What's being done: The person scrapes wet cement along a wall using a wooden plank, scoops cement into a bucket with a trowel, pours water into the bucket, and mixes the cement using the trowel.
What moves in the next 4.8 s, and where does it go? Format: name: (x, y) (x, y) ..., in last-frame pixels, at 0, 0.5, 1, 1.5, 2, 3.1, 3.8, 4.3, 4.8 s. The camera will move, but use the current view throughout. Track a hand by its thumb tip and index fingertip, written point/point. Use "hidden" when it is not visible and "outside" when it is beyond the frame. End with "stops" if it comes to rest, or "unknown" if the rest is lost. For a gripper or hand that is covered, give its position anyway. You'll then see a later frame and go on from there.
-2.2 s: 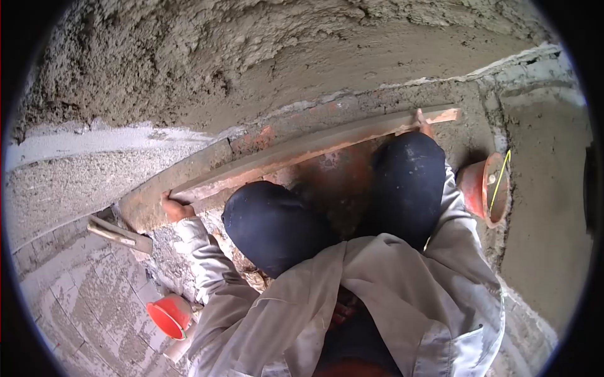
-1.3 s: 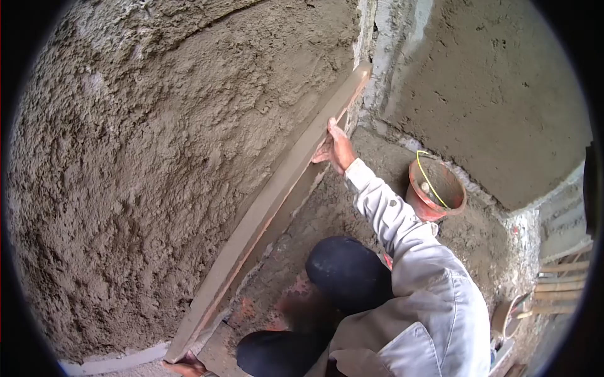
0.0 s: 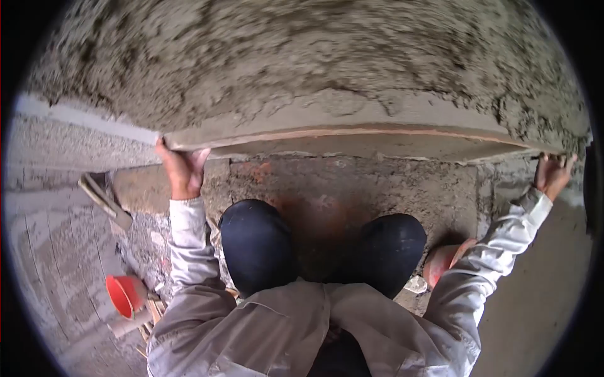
long wooden plank: (363, 131) (285, 145) (335, 129) (401, 138) (416, 137) (459, 125) (465, 110) (430, 136) (465, 113)
left hand: (158, 138)/(182, 128) (136, 155)/(155, 148) (129, 139)/(150, 128) (143, 151)/(158, 144) (147, 151)/(160, 141) (152, 141)/(166, 129) (149, 140)/(164, 128) (159, 148)/(176, 137) (141, 144)/(156, 130)
right hand: (571, 157)/(561, 143) (475, 152)/(458, 141) (547, 154)/(532, 146) (507, 154)/(488, 149) (510, 152)/(490, 147) (571, 155)/(553, 140) unknown

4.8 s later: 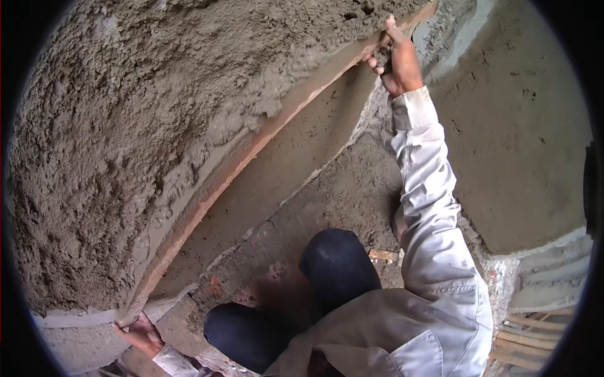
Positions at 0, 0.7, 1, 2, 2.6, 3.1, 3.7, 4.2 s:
long wooden plank: (250, 146) (177, 260) (169, 236) (164, 252) hidden (110, 258) (56, 297) (228, 246)
left hand: (114, 322)/(117, 306) (121, 337)/(121, 323) (105, 335)/(106, 317) (100, 337)/(103, 320) unknown
right hand: (389, 21)/(369, 32) (343, 87)/(331, 102) (399, 30)/(385, 35) (376, 61)/(370, 73) outside/(287, 10) (363, 69)/(351, 79) (343, 50)/(318, 61) (315, 157)/(306, 164)

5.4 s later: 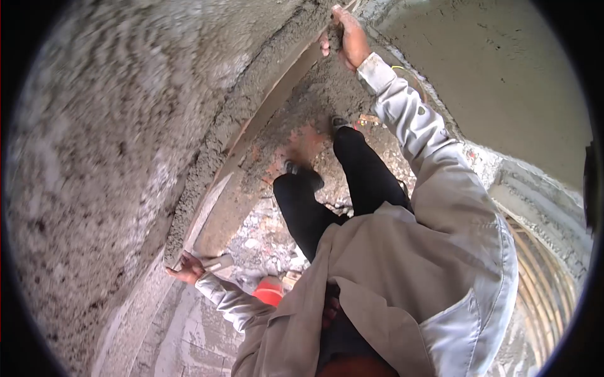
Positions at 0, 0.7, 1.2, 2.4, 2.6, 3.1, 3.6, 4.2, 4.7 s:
long wooden plank: (236, 132) (179, 265) (222, 204) (220, 327) (220, 310) (199, 318) stops
cement-stained red bucket with yellow handle: (408, 85) (408, 85) (408, 85) (408, 85) (408, 85) (408, 85) (408, 85) (396, 91) (359, 87)
right hand: (337, 11)/(326, 23) (294, 161)/(283, 178) (429, 236)/(431, 240) (341, 234)/(338, 231) (313, 239)/(315, 234) (377, 264)/(383, 260) (410, 185)/(410, 184) (388, 82)/(390, 82) (377, 84)/(378, 77)

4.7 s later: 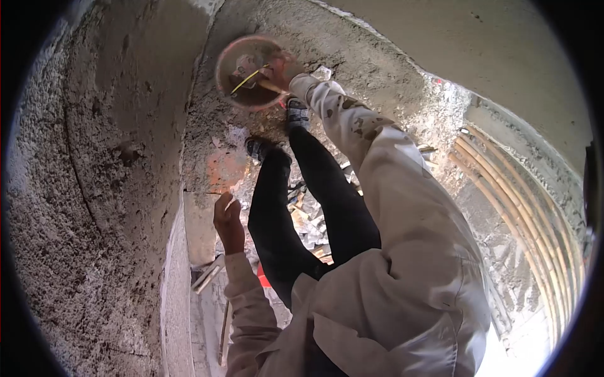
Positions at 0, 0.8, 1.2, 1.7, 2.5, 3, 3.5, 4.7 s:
cement-stained red bucket with yellow handle: (255, 72) (250, 70) (250, 74) (247, 89) (243, 89) (243, 89) (238, 88) (246, 80)
trowel with wooden handle: (257, 77) (298, 63) (340, 71) (379, 97) (379, 86) (351, 58) (316, 42) (301, 53)
left hand: (238, 203)/(232, 196) (224, 84)/(220, 81) (230, 95)/(222, 91) (226, 106)/(218, 109) (225, 110)/(221, 111) (228, 110)/(226, 111) (222, 113)/(221, 113) (233, 99)/(231, 99)
right hand: (265, 72)/(264, 59) (312, 77)/(313, 68) (335, 83)/(338, 84) (366, 102)/(368, 106) (366, 94)/(371, 92) (339, 68)/(349, 66) (308, 47)/(309, 54) (301, 72)/(308, 60)

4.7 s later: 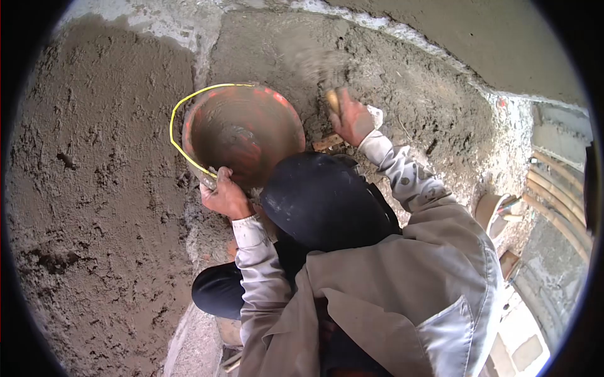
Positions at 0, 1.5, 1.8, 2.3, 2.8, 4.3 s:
trowel with wooden handle: (327, 80) (408, 75) (415, 69) (428, 102) (398, 82) (333, 59)
left hand: (222, 171)/(219, 172) (219, 177)/(215, 177) (215, 183)/(212, 183) (214, 182)/(210, 182) (213, 183)/(212, 183) (216, 171)/(213, 173)
right hand: (334, 113)/(343, 92) (401, 105)/(414, 95) (405, 80)/(407, 87) (401, 108)/(417, 111) (374, 97)/(385, 97) (327, 75)/(331, 66)

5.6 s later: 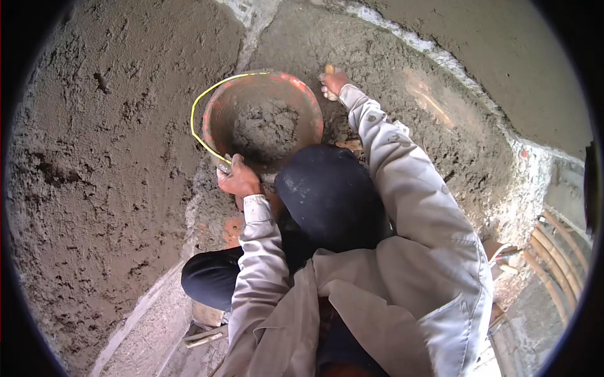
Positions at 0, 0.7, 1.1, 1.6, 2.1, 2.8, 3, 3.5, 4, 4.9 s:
cement-stained red bucket with yellow handle: (262, 125) (262, 123) (263, 118) (274, 114) (273, 109) (278, 104) (281, 108) (281, 107) (266, 123) (270, 122)
trowel with wooden handle: (329, 64) (282, 70) (367, 86) (339, 48) (320, 79) (375, 56) (371, 60) (318, 79) (370, 78) (369, 78)
left hand: (237, 158)/(233, 157) (238, 153)/(235, 155) (239, 151)/(234, 153) (252, 146)/(248, 149) (249, 131)/(243, 132) (256, 128)/(253, 133) (257, 131)/(254, 136) (258, 129)/(253, 133) (242, 154)/(238, 155) (248, 153)/(242, 154)
right hand: (319, 78)/(322, 78) (312, 100)/(313, 77) (361, 101)/(359, 102) (332, 64)/(336, 58) (343, 110)/(345, 85) (371, 70)/(374, 71) (365, 72)/(369, 71) (341, 113)/(343, 90) (367, 101)/(369, 99) (365, 119)/(375, 106)

